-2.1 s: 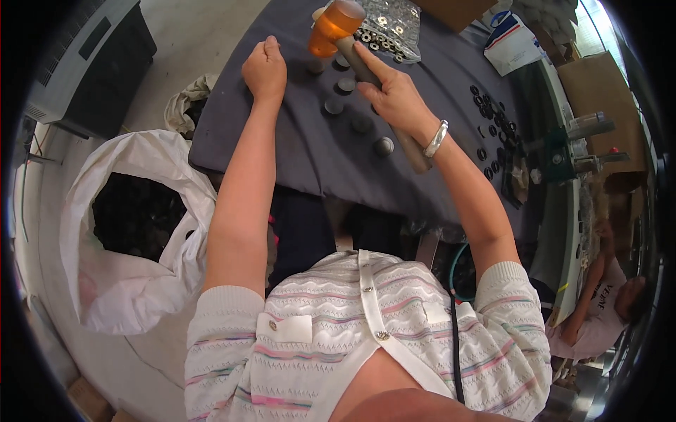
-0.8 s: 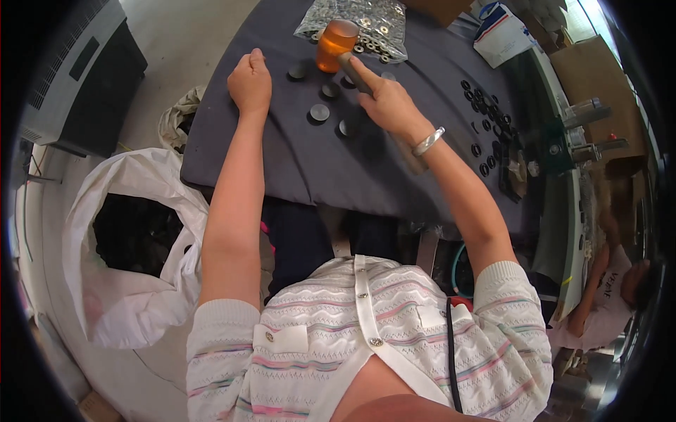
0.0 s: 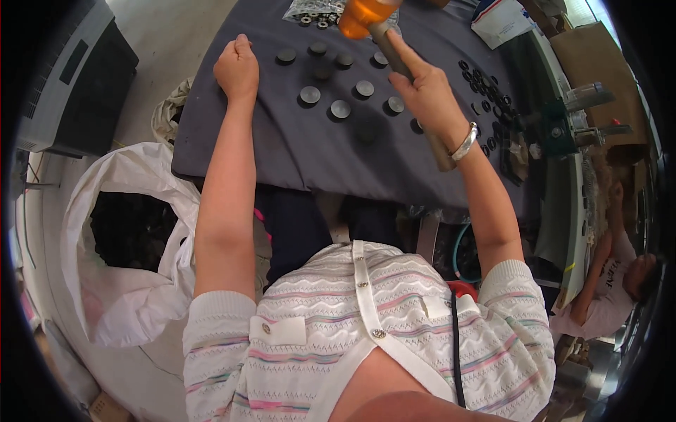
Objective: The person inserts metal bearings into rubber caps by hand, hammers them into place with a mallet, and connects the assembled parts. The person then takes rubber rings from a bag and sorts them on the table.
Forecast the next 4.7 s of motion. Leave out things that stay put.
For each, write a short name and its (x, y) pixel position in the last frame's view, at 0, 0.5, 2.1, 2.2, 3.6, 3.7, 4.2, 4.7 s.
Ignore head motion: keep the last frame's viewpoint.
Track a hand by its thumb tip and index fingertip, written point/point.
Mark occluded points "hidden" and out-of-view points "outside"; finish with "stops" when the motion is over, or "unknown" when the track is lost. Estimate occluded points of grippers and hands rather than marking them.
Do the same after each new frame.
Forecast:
orange-headed mallet with wooden handle: (399, 63) (379, 79) (358, 107) (362, 108) (425, 101) (423, 107) (418, 105) (430, 146)
right hand: (393, 76)/(391, 32) (379, 93)/(372, 54) (363, 134)/(349, 83) (369, 133)/(358, 80) (421, 122)/(423, 70) (422, 123)/(423, 72) (409, 122)/(409, 78) (424, 175)/(419, 127)

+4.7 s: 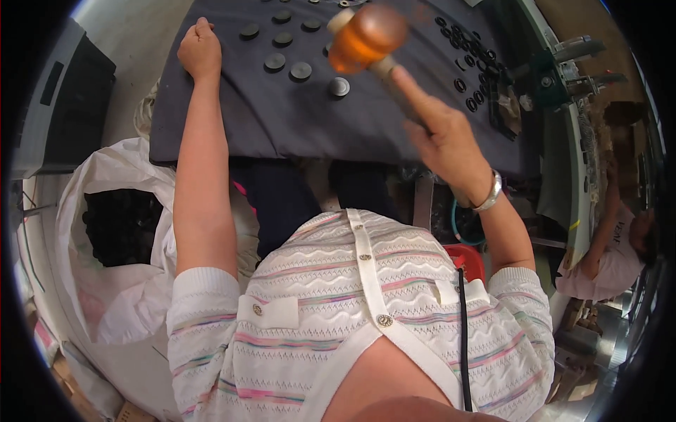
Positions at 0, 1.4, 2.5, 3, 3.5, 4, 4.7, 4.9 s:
orange-headed mallet with wooden handle: (406, 97) (417, 80) (432, 92) (410, 51) (402, 12) (383, 32) (436, 65) (436, 65)
right hand: (404, 128)/(390, 77) (416, 99)/(415, 55) (434, 109)/(432, 63) (407, 61)/(402, 21) (392, 26)/outside (378, 37)/(372, 4) (386, 81)/(395, 69) (389, 83)/(392, 65)

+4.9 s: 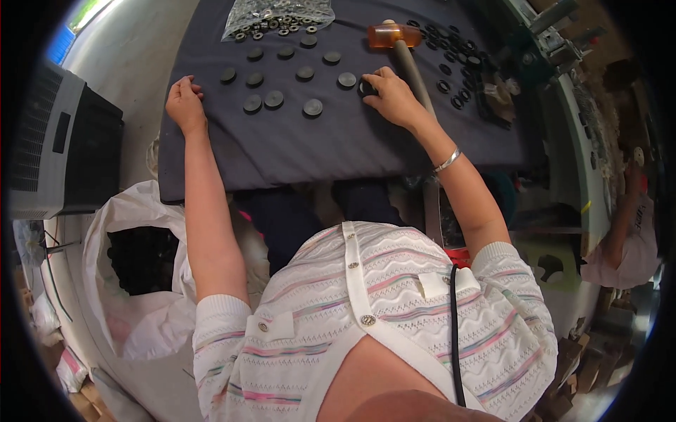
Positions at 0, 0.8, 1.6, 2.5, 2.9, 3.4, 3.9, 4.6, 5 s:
black rubber cap: (365, 88) (357, 90) (349, 117) (369, 139) (383, 136) (482, 144) (616, 185) (610, 177) (622, 171)
left hand: (185, 77)/(193, 75) (195, 75)/(199, 73) (194, 74)/(197, 73) (350, 131)/(360, 117) (361, 125)/(373, 116) (452, 118)/(464, 134) (444, 136)/(446, 138) (448, 147)/(450, 144) (442, 153)/(445, 149)
right hand: (366, 97)/(367, 79) (365, 99)/(360, 85) (360, 120)/(351, 109) (383, 122)/(361, 137) (385, 134)/(366, 131) (465, 148)/(472, 120) (614, 174)/(614, 172) (610, 171)/(607, 168) (607, 174)/(607, 172)

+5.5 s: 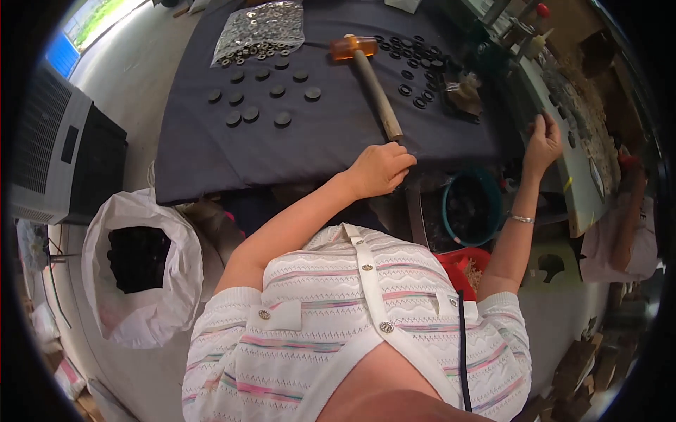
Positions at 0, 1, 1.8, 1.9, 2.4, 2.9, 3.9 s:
black rubber cap: (282, 119) (289, 118) (225, 136) (216, 142) hidden hidden hidden
left hand: (406, 171)/(413, 163) (294, 128)/(283, 112) (222, 126)/(225, 116) (217, 127)/(219, 121) (243, 124)/(232, 112) (233, 123)/(235, 105) (257, 113)/(251, 105)
right hand: (542, 118)/(542, 111) (321, 102)/(314, 86) (310, 81)/(305, 82) (290, 87)/(294, 79) (282, 97)/(283, 82) (293, 97)/(284, 84) (294, 85)/(294, 74)

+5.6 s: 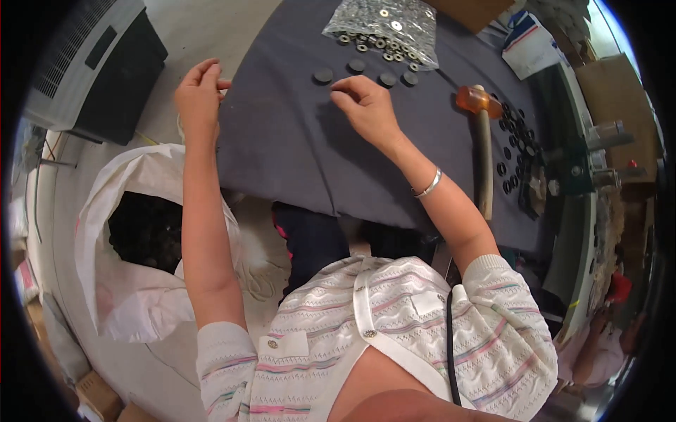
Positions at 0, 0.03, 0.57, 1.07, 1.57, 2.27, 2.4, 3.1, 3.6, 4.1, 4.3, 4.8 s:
black rubber cap: (388, 79) (388, 79) (387, 80) (405, 77) hidden hidden hidden hidden hidden hidden hidden hidden
black rubber cap: (351, 94) (351, 94) (351, 94) (351, 94) (351, 94) (332, 76) (336, 79) (347, 77) hidden hidden hidden hidden
black rubber cap: (410, 78) (410, 78) (410, 78) (410, 78) (410, 78) (406, 70) (411, 78) (408, 80) (385, 94) (376, 101) (372, 104) (364, 110)
black rubber cap: (356, 65) (356, 65) (356, 65) (356, 65) (356, 65) (356, 65) (356, 65) (356, 58) (355, 68) (356, 79) (357, 83) (357, 94)
left hand: (212, 63)/(214, 62) (228, 61)/(228, 57) (326, 77)/(326, 59) (333, 82)/(337, 61) (341, 84)/(340, 77) (333, 59)/(340, 57) (349, 65)/(348, 55) (357, 62)/(358, 57) (342, 55)/(363, 53) (340, 77)/(355, 79) (341, 84)/(361, 85) (341, 82)/(363, 83)
right hand: (334, 89)/(333, 84) (353, 91)/(354, 84) (383, 88)/(389, 75) (409, 80)/(401, 63) (414, 73)/(423, 76) (416, 75)/(407, 61) (420, 75)/(409, 62) (405, 83)/(416, 53) (395, 77)/(379, 78) (376, 93)/(380, 79) (353, 108)/(357, 98) (411, 109)/(421, 99)

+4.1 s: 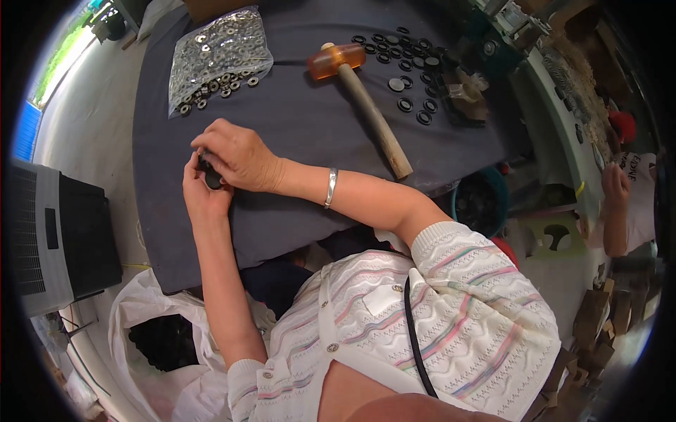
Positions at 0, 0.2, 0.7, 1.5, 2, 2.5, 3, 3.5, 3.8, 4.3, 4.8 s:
black rubber cap: (228, 148) (227, 153) (226, 164) (230, 161) (229, 160) (230, 158) (232, 157) (234, 156) (229, 159) (225, 157) (224, 157)
black rubber cap: (199, 147) (203, 149) (211, 156) (218, 149) (218, 148) (218, 148) (219, 146) (221, 144) (216, 148) stops
black rubber cap with metal bearing: (396, 84) (396, 84) (396, 84) (395, 82) (412, 81) (390, 92) (306, 144) (309, 149) stops
left hand: (193, 152)/(204, 143) (195, 158)/(207, 147) (193, 158)/(207, 145) (201, 148)/(218, 137) (201, 147)/(218, 136) (203, 146)/(220, 134) (203, 144)/(220, 134) (204, 145)/(220, 134) (203, 146)/(218, 135) (201, 146)/(215, 134) (199, 145)/(213, 133)
right hand: (211, 152)/(202, 142) (206, 178)/(199, 171) (237, 146)/(234, 134) (395, 86)/(396, 76) (423, 76)/(411, 75) (403, 84)/(381, 80) (303, 149)/(299, 144) (403, 70)/(402, 64) (400, 79)/(401, 71) (400, 76)/(397, 73) (321, 150)/(324, 143)

